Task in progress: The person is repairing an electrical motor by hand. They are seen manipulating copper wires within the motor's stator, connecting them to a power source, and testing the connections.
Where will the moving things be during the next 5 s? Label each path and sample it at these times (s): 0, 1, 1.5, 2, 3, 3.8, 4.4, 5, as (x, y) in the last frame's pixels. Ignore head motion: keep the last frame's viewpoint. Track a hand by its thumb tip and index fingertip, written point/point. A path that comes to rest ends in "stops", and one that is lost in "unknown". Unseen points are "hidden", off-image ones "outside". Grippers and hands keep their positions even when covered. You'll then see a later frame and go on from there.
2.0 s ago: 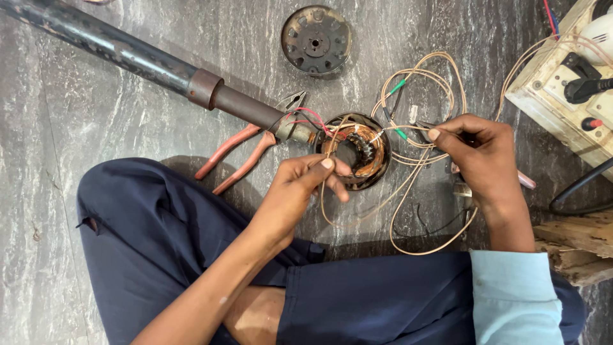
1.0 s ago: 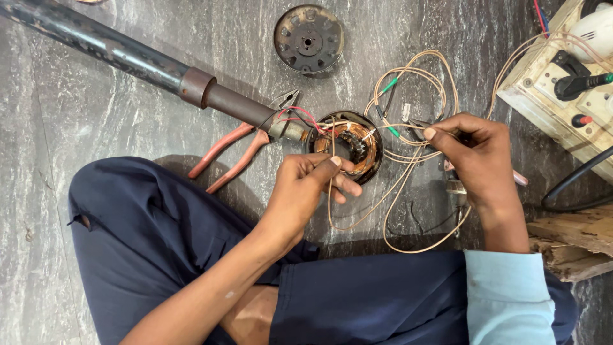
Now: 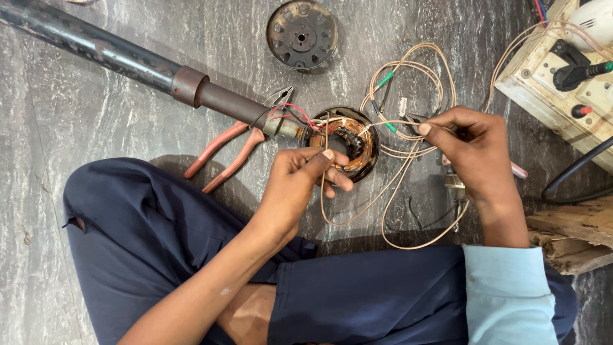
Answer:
beige test lead wire: (324, 176) (323, 179) (320, 154) (315, 157) stops
beige test lead wire: (412, 123) (410, 124) (409, 124) (408, 126) (408, 124) (396, 126) (385, 128) (392, 125)
left hand: (331, 151)/(348, 164) (330, 152)/(347, 165) (323, 162)/(339, 173) (318, 169)/(334, 176) (313, 163)/(327, 173) stops
right hand: (423, 129)/(425, 126) (421, 130)/(423, 127) (421, 131)/(423, 129) (419, 132)/(421, 129) (419, 130)/(420, 129) (407, 133)/(408, 132) (395, 133)/(397, 133) (404, 130)/(405, 130)

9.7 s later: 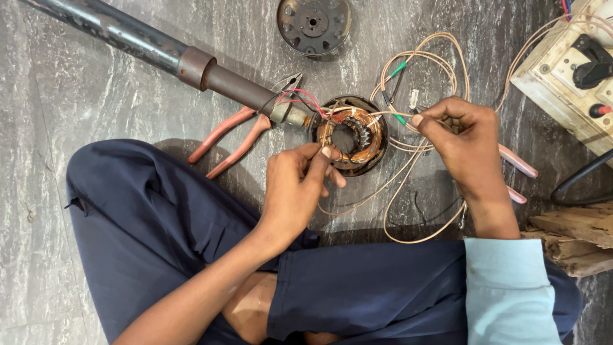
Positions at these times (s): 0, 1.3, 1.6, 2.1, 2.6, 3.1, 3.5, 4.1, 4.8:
beige test lead wire: (405, 115) (397, 120) (401, 116) (393, 117) (396, 121) (399, 118) (398, 118) (401, 126) (398, 116)
right hand: (417, 120)/(419, 123) (409, 125)/(412, 126) (413, 121)/(413, 121) (403, 123)/(405, 123) (408, 125)/(407, 125) (410, 123)/(409, 124) (410, 123)/(410, 124) (415, 126)/(413, 131) (409, 122)/(410, 125)

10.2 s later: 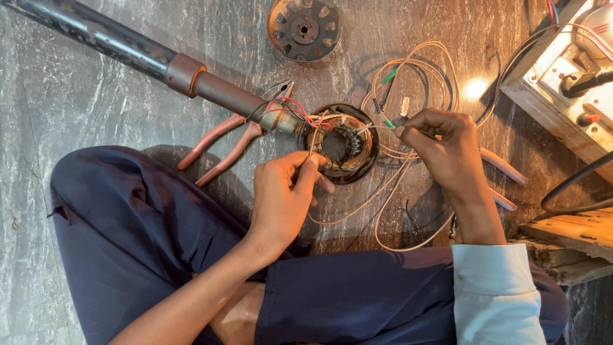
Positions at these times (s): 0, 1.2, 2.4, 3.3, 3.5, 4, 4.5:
beige test lead wire: hidden hidden (313, 165) (305, 175) (296, 161) (305, 159) (319, 153)
beige test lead wire: (389, 127) (389, 129) (405, 113) (439, 146) (440, 164) (445, 142) (446, 144)
left hand: (317, 156)/(328, 163) (316, 158)/(329, 163) (315, 177)/(328, 182) (298, 190)/(304, 178) (292, 178)/(294, 159) (298, 172)/(288, 173) (310, 167)/(301, 166)
right hand: (406, 133)/(403, 134) (404, 133)/(403, 134) (416, 119)/(416, 119) (456, 155)/(459, 153) (457, 176)/(460, 173) (463, 157)/(464, 155) (460, 157)/(461, 154)

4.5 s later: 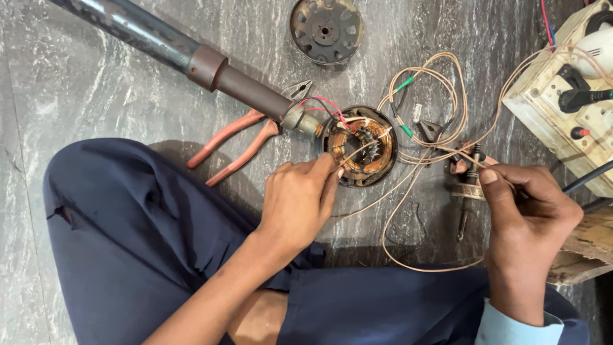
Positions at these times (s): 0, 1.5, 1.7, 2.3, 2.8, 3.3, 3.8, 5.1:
beige test lead wire: (473, 161) (461, 187) (460, 191) (458, 191) (452, 203) (442, 200) (436, 196) (434, 194)
right hand: (487, 174)/(489, 172) (473, 197)/(476, 197) (473, 199)/(476, 200) (470, 200)/(473, 201) (466, 208)/(467, 204) (456, 208)/(458, 206) (448, 203)/(451, 198) (446, 202)/(449, 198)

